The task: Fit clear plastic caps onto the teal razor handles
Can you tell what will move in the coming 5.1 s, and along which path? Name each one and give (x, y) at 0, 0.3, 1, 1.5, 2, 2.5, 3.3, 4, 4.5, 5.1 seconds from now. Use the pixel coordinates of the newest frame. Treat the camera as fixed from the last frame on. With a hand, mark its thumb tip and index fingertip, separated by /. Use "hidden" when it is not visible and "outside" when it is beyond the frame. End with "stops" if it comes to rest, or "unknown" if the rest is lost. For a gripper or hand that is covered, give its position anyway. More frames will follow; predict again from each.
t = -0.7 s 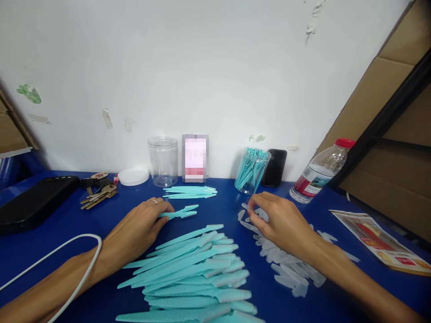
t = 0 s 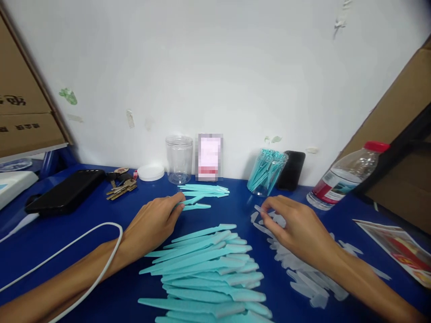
teal razor handle: (182, 205) (184, 207) (185, 209) (185, 210) (183, 208) (183, 208) (184, 209) (197, 228) (199, 231) (205, 244)
clear plastic cap: (259, 210) (258, 210) (258, 210) (258, 210) (258, 209) (258, 209) (257, 209) (245, 233) (248, 232) (248, 246)
left hand: (181, 204)/(179, 214) (185, 212)/(179, 215) (185, 210)/(180, 219) (185, 211)/(180, 221) (187, 214)/(181, 216) (185, 210)/(179, 220) (186, 207)/(180, 221) (202, 228)/(199, 249) (203, 233)/(204, 253) (207, 247)/(205, 265)
right hand: (265, 212)/(263, 218) (264, 212)/(264, 218) (264, 213)/(263, 218) (264, 213)/(263, 218) (263, 213)/(263, 218) (263, 213)/(263, 218) (262, 213)/(263, 219) (249, 229)/(239, 235) (251, 235)/(253, 237) (244, 251)/(242, 251)

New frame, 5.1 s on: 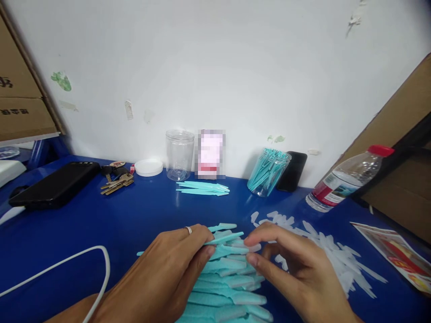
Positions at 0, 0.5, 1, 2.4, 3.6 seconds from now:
teal razor handle: (206, 244) (206, 242) (211, 252) (190, 219) (208, 235)
clear plastic cap: (253, 248) (250, 247) (245, 258) hidden hidden
left hand: (209, 248)/(206, 266) (215, 245)/(210, 269) (215, 250)/(214, 276) (198, 220)/(205, 225) (201, 238)/(210, 242)
right hand: (247, 253)/(246, 253) (252, 240)/(254, 255) (245, 253)/(252, 270) (269, 206)/(266, 206) (261, 239)/(257, 246)

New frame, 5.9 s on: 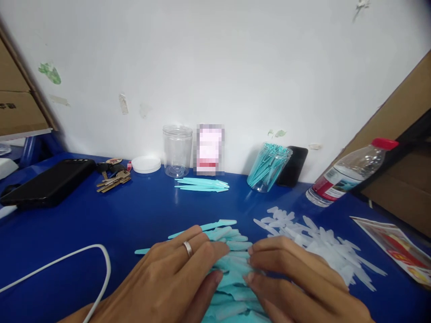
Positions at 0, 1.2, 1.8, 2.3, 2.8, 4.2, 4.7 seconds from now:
left hand: (211, 270)/(225, 255) (197, 222)/(211, 225) outside/(233, 239) outside/(239, 243) (207, 251)/(219, 205) (177, 201)/(189, 194) (184, 206)/(180, 207)

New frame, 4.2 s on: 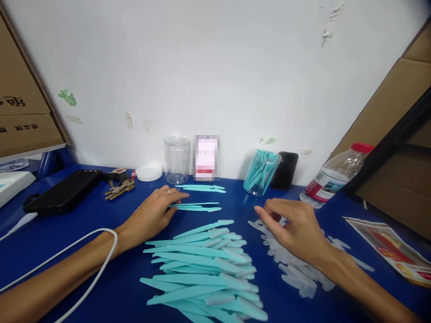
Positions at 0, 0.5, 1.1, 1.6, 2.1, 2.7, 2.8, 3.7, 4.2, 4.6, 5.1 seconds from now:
teal razor handle: (194, 204) (191, 206) (188, 190) (210, 216) (209, 219) (209, 220) (209, 220) (211, 221) (213, 223) (215, 224) (219, 236)
clear plastic cap: hidden hidden hidden hidden (255, 205) (257, 207) (256, 208) (251, 211) (251, 212) (249, 213) (250, 231)
left hand: (176, 206)/(188, 199) (183, 210)/(179, 211) (179, 195)/(178, 202) (193, 225)/(197, 230) (194, 229)/(198, 233) (194, 228)/(196, 238) (193, 227)/(196, 236) (193, 228)/(195, 237) (194, 231)/(193, 247) (194, 232)/(193, 250) (193, 243)/(197, 264)
right hand: (259, 208)/(277, 229) (256, 224)/(250, 218) (266, 224)/(255, 226) (258, 222)/(257, 229) (258, 206)/(250, 207) (256, 199)/(253, 196) (257, 198)/(255, 200) (254, 203)/(257, 208) (254, 209)/(255, 211) (255, 206)/(251, 211) (255, 223)/(260, 235)

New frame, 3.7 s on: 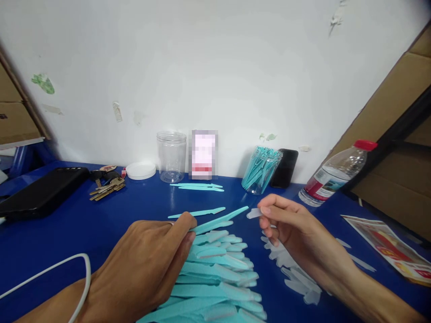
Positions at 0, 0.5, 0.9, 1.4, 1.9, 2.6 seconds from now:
teal razor handle: (210, 225) (212, 228) (214, 229) (220, 245) (214, 236) hidden
clear plastic cap: (255, 214) (255, 215) (253, 217) (255, 238) (245, 230) hidden
left hand: (190, 235)/(192, 244) (190, 238)/(189, 256) (190, 239)/(189, 261) (190, 254)/(194, 279) (193, 245)/(199, 246) (183, 225)/(192, 218)
right hand: (258, 205)/(260, 210) (258, 212)/(258, 214) (260, 209)/(254, 214) (261, 229)/(265, 241) (253, 226)/(261, 241) (237, 244)/(254, 257)

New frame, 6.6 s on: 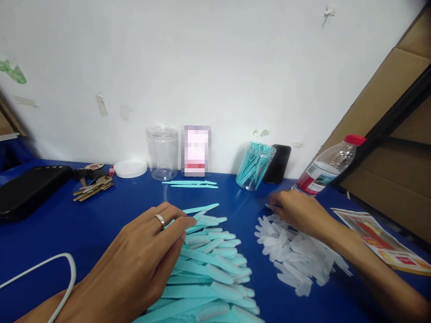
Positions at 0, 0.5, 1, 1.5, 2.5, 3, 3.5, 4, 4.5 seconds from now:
teal razor handle: (193, 211) (193, 211) (182, 215) (183, 219) (200, 230) (206, 242) hidden hidden hidden
clear plastic cap: hidden hidden hidden (257, 199) (241, 219) (237, 236) hidden hidden hidden
left hand: (178, 233)/(199, 224) (175, 208)/(185, 195) (176, 215)/(172, 219) (175, 219)/(171, 226) (186, 226)/(193, 231) (187, 243)/(200, 242) (187, 222)/(193, 203) (171, 199)/(177, 183) (188, 191)/(189, 182)
right hand: (279, 206)/(275, 209) (276, 206)/(271, 207) (275, 205)/(271, 206) (262, 200)/(261, 201) (238, 215)/(245, 222) (230, 246)/(236, 246) (230, 221)/(225, 217) (255, 198)/(249, 206) (274, 197)/(275, 202)

